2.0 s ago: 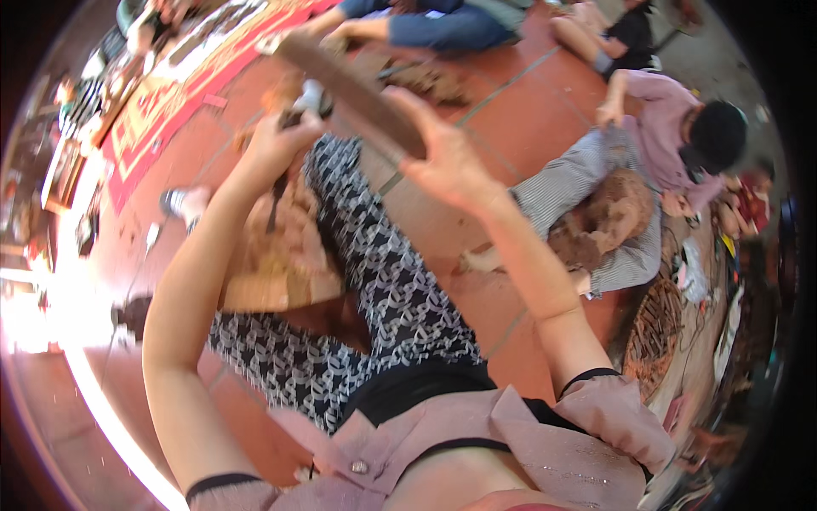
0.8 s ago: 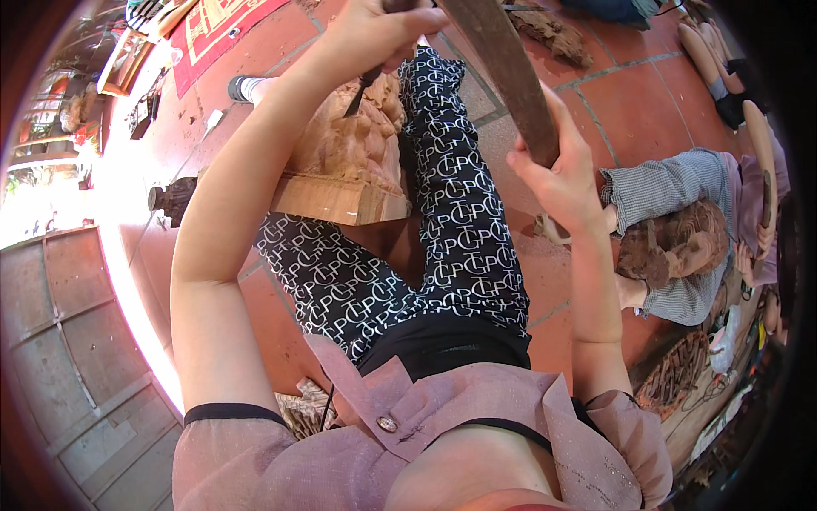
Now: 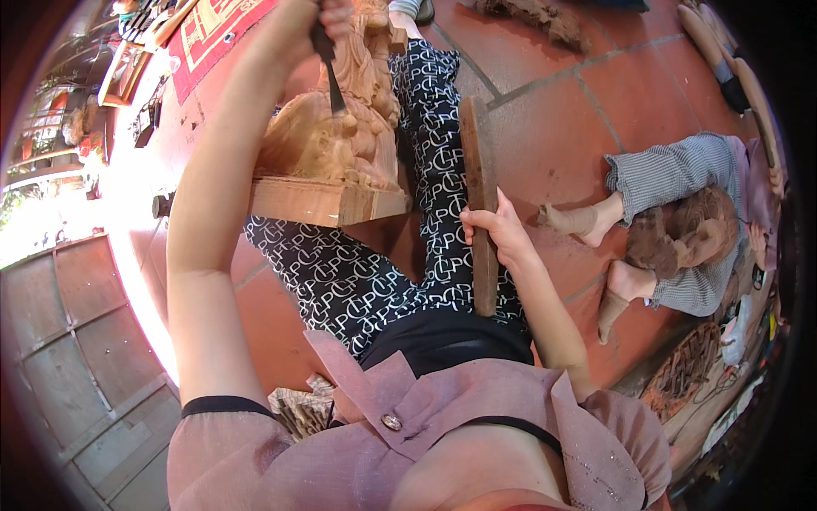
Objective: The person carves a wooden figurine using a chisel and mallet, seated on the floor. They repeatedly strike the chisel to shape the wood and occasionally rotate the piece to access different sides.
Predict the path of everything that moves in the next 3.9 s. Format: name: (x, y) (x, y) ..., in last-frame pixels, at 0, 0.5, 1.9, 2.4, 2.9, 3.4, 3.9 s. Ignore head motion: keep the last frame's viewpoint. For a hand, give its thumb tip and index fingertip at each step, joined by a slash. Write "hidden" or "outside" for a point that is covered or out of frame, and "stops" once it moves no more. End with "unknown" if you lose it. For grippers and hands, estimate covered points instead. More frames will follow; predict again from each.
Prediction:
long wooden mallet stick: (481, 204) (478, 203) (538, 45) (543, 45) (540, 67) (563, 89) (549, 62)
dark-handled chisel: (324, 49) (342, 55) (323, 42) (343, 62) (359, 42) (334, 78) (343, 87)
left hand: outside outside/(366, 3) outside outside/(366, 13) outside outside/(361, 23) (400, 11)/(392, 29)
right hand: (463, 215)/(469, 186) (460, 213)/(467, 185) (511, 53)/outside (508, 40)/outside (517, 86)/(513, 7) (525, 110)/(545, 15) (545, 68)/outside

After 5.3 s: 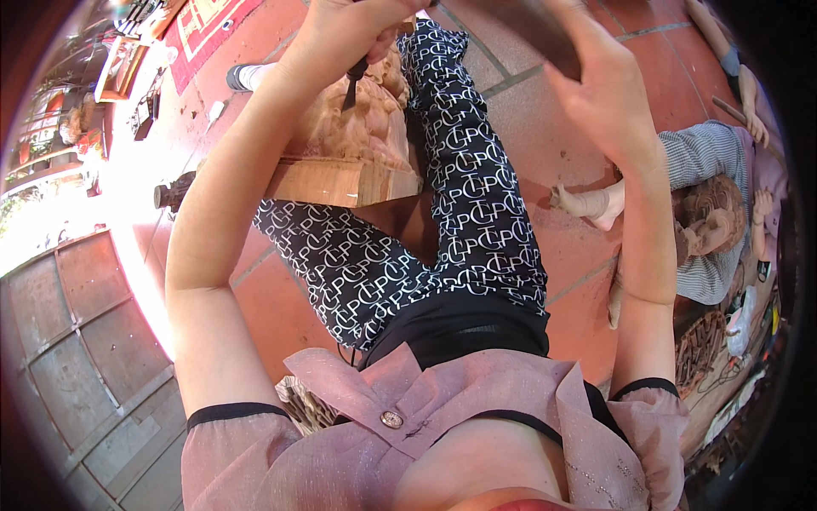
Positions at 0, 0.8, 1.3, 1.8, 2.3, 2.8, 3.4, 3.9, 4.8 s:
long wooden mallet stick: (546, 38) (565, 60) (610, 72) (554, 65) (561, 83) (567, 80) (526, 149) (490, 192) (490, 189)
dark-handled chisel: (356, 66) (342, 53) (384, 49) (375, 66) (374, 53) (355, 57) (347, 48) (369, 66) (358, 54)
left hand: outside/(409, 11) outside (456, 22)/(438, 36) (448, 15)/(439, 25) outside/(415, 0) outside outside (447, 4)/(412, 23) outside
right hand: (564, 56)/outside (557, 74)/outside (571, 68)/outside (574, 88)/(564, 10) (549, 113)/(556, 40) (546, 88)/(561, 1) (510, 179)/(521, 119) (479, 214)/(476, 174) (478, 207)/(475, 169)

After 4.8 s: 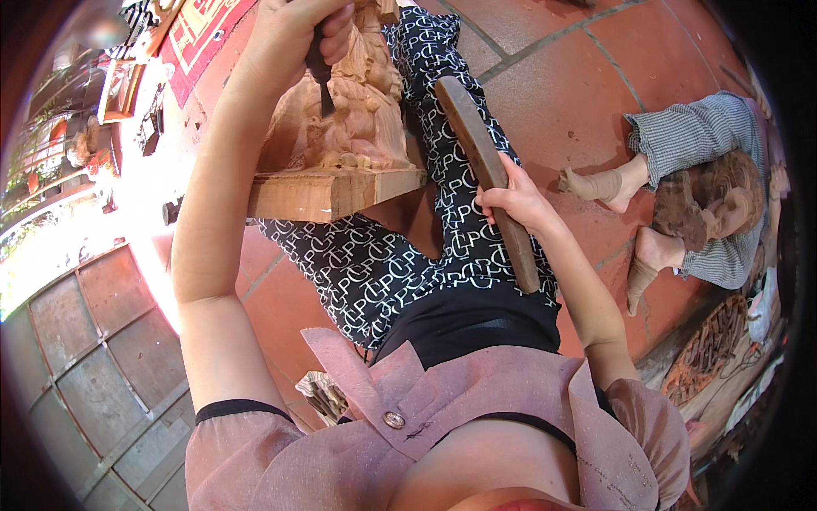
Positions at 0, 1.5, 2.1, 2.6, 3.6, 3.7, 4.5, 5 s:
light wooden figurine: (350, 125) (350, 125) (350, 125) (350, 125) (313, 129) (312, 131) (327, 108) (329, 105)
long wooden mallet stick: (492, 179) (496, 173) (499, 175) (534, 156) hidden hidden hidden hidden
dark-handled chisel: (318, 64) (194, 53) (217, 146) (134, 156) (265, 271) (267, 269) (266, 243) (266, 243)
left hand: outside/(333, 3) (272, 27)/(258, 17) (310, 126)/(295, 111) (195, 112)/(194, 106) (287, 234)/(289, 234) (289, 233)/(291, 233) (302, 229)/(300, 239) (311, 246)/(310, 251)
right hand: (479, 198)/(475, 158) (487, 193)/(481, 156) (488, 188)/(484, 155) (524, 166)/(541, 130) (475, 114)/(469, 92) (473, 117)/(468, 94) (476, 119)/(470, 94) (467, 121)/(464, 97)

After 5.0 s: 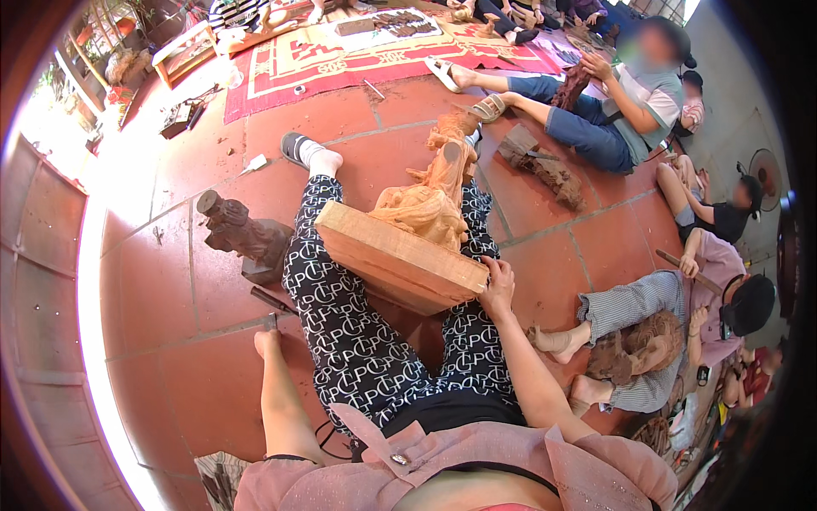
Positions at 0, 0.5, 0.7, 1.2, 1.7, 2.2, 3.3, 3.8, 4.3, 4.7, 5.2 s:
flat metal scraper blade: (271, 324) (272, 342) (238, 353) (180, 292) (295, 257) (308, 262) (459, 196) (554, 204) (524, 203) (513, 195) (514, 201)
left hand: (271, 331)/(265, 335) (269, 343)/(271, 344) (236, 344)/(236, 346) (181, 274)/(172, 273) (291, 241)/(282, 234) (303, 248)/(297, 244) (419, 176)/(408, 157) (445, 117)/(440, 125) (388, 159)/(380, 158) (386, 167)/(378, 167) (388, 169)/(379, 170)
right hand: (479, 276)/(483, 257) (499, 265)/(505, 248) (580, 265)/(596, 204) (623, 360)/(690, 231) (532, 274)/(543, 238) (533, 277)/(538, 255) (585, 208)/(579, 182) (507, 204)/(511, 204) (472, 208)/(478, 197) (458, 197)/(460, 192) (451, 207)/(452, 200)

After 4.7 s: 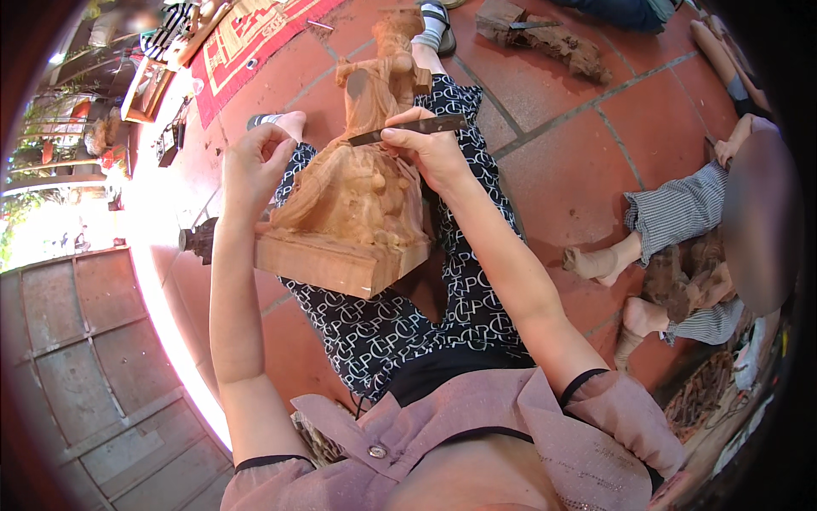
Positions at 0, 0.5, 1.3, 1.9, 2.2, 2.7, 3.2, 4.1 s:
light wooden figurine: (360, 192) (360, 192) (360, 192) (360, 192) (360, 192) (360, 192) (360, 192) (329, 197)
flat metal scraper blade: (407, 129) (388, 153) (397, 149) (399, 148) (384, 154) (395, 135) (396, 131) (371, 171)
left hand: (290, 142)/(286, 144) (293, 142)/(289, 146) (292, 141)/(289, 139) (293, 141)/(290, 138) (291, 141)/(288, 141) (291, 143)/(289, 140) (288, 145)/(284, 142) (251, 195)/(257, 215)
right hand: (385, 134)/(390, 124) (371, 156)/(372, 145) (358, 158)/(360, 150) (366, 158)/(366, 148) (354, 164)/(353, 156) (363, 148)/(362, 142) (370, 142)/(370, 135) (343, 176)/(337, 169)

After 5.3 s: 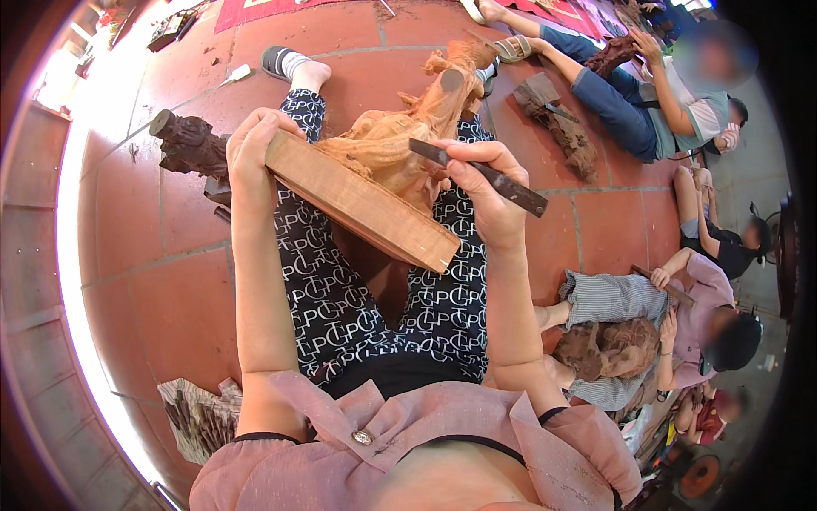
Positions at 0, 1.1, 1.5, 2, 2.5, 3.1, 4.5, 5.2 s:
flat metal scraper blade: (479, 174) (476, 180) (481, 171) (472, 173) (486, 166) (478, 156) (451, 144) (459, 161)
right hand: (448, 164)/(447, 153) (445, 164)/(437, 159) (447, 158)/(432, 149) (444, 159)/(433, 153) (454, 153)/(442, 151) (428, 146)/(421, 147) (394, 146)/(394, 146) (405, 161)/(406, 158)

